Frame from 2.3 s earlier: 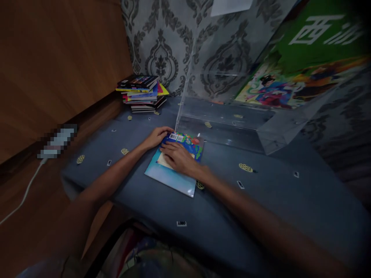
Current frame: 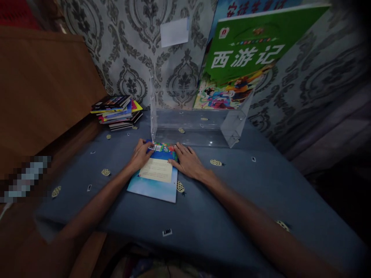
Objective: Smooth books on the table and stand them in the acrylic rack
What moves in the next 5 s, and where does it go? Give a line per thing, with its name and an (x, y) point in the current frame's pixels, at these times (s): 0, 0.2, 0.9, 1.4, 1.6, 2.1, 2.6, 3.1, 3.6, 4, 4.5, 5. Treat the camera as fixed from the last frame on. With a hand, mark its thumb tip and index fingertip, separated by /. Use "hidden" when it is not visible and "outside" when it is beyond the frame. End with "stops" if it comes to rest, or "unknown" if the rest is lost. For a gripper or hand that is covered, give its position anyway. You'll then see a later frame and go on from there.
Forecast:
blue children's book: (157, 170) (156, 170) (155, 171) (158, 184) (160, 182) (163, 175) (167, 170) stops
left hand: (151, 150)/(154, 146) (152, 150)/(154, 147) (153, 151)/(156, 148) (167, 160)/(174, 158) (180, 166)/(188, 166) (183, 168)/(191, 165) (176, 163)/(182, 156) (152, 161)/(154, 152) (153, 161)/(154, 152) (160, 171)/(162, 162) (178, 190)/(180, 182) (178, 186)/(180, 181)
right hand: (168, 159)/(172, 147) (169, 160)/(171, 148) (169, 207)/(165, 188) (157, 230)/(148, 214) (154, 215)/(143, 209) (154, 203)/(144, 200) (164, 192)/(154, 184) (175, 174)/(172, 161) (185, 184)/(185, 159) (192, 204)/(185, 165) (193, 196)/(185, 171) (193, 189)/(185, 175)

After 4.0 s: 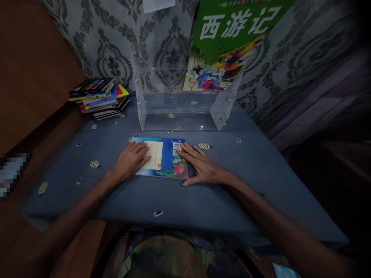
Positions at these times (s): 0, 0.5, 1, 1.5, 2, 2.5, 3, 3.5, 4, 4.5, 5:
blue children's book: (158, 157) (156, 155) (156, 155) (156, 156) (156, 157) (146, 161) (149, 162) (151, 155) stops
left hand: (150, 158)/(152, 150) (168, 174)/(171, 166) (169, 171)/(171, 166) (169, 175)/(170, 168) (144, 145)/(143, 137) (130, 159)/(127, 153) (133, 164)/(129, 157) (135, 158)/(134, 150) (134, 158)/(133, 152) (161, 188)/(161, 171) (160, 179)/(161, 171)
right hand: (182, 185)/(175, 150) (183, 179)/(175, 156) (183, 172)/(175, 160) (183, 174)/(176, 162) (186, 179)/(177, 167) (175, 151)/(169, 152) (171, 142)/(163, 144) (171, 138)/(163, 138) (175, 183)/(161, 182) (181, 185)/(165, 187) (185, 181)/(171, 183)

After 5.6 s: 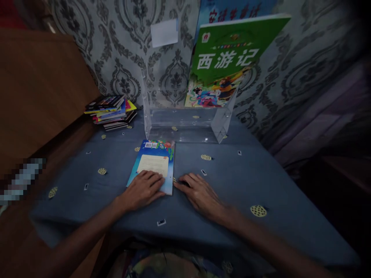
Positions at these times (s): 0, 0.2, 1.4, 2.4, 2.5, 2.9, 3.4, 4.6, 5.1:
blue children's book: (154, 165) (153, 166) (150, 174) (151, 171) (151, 171) (150, 178) (151, 178) (161, 210) (163, 148)
left hand: (164, 193)/(165, 182) (165, 193)/(165, 182) (164, 183)/(162, 172) (169, 182)/(165, 180) (170, 183)/(165, 180) (165, 165)/(166, 158) (157, 159)/(157, 152) (144, 189)/(147, 185) (126, 136)/(141, 136)
right hand: (185, 189)/(172, 186) (185, 178)/(171, 172) (180, 157)/(174, 156) (187, 156)/(181, 156) (186, 157)/(180, 157) (180, 164)/(176, 162) (180, 166)/(178, 166) (187, 235)/(174, 223) (188, 131)/(182, 143)

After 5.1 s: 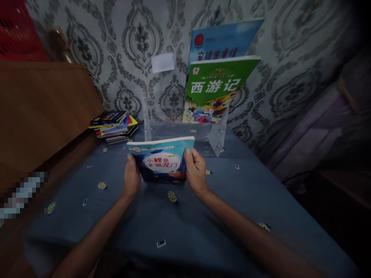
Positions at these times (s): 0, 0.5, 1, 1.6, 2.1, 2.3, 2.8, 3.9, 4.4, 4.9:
blue children's book: (162, 162) (158, 166) (166, 192) (169, 191) (169, 191) (169, 191) (168, 190) (168, 188) (154, 181) (154, 182)
left hand: (128, 150)/(142, 150) (149, 132)/(159, 142) (156, 162)/(155, 160) (155, 170)/(157, 166) (155, 171)/(157, 166) (159, 172)/(162, 166) (179, 170)/(183, 165) (193, 234)/(200, 215) (174, 203)/(170, 204) (175, 192)/(174, 179)
right hand: (184, 147)/(180, 158) (180, 142)/(170, 151) (180, 160)/(185, 170) (181, 166)/(177, 168) (178, 172)/(173, 164) (182, 166)/(175, 162) (186, 160)/(179, 157) (182, 167)/(174, 163) (187, 176)/(180, 174) (191, 177)/(184, 175)

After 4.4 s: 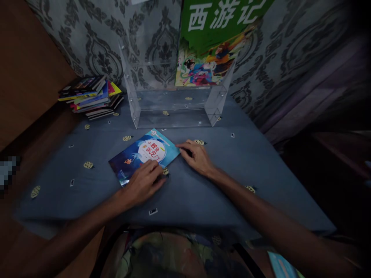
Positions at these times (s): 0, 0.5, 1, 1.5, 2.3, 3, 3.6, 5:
left hand: (166, 177)/(162, 177) (167, 166)/(167, 152) (166, 162)/(167, 152) (169, 164)/(167, 153) (160, 153)/(161, 142) (141, 138)/(143, 132) (139, 139)/(141, 132) (139, 138)/(140, 132)
right hand: (180, 149)/(173, 147) (184, 149)/(177, 148) (187, 146)/(180, 142) (178, 155)/(169, 151) (165, 142)/(158, 137) (152, 141)/(147, 136) (160, 139)/(156, 132) (153, 175)/(147, 155)

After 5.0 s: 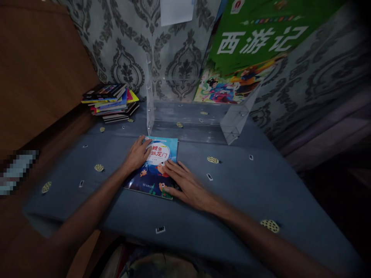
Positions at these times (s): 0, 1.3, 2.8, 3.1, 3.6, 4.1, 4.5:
blue children's book: (155, 166) (160, 172) (167, 176) (167, 176) (162, 176) stops
left hand: (150, 147)/(152, 141) (149, 137)/(150, 139) (160, 153)/(161, 149) (175, 159)/(177, 150) (174, 158)/(177, 152) (188, 172)/(193, 168) (187, 172)/(194, 167)
right hand: (163, 189)/(158, 166) (174, 151)/(177, 142) (187, 146)/(184, 141) (192, 148)/(187, 143) (192, 148)/(187, 145) (194, 148)/(188, 144) (191, 151)/(185, 147)

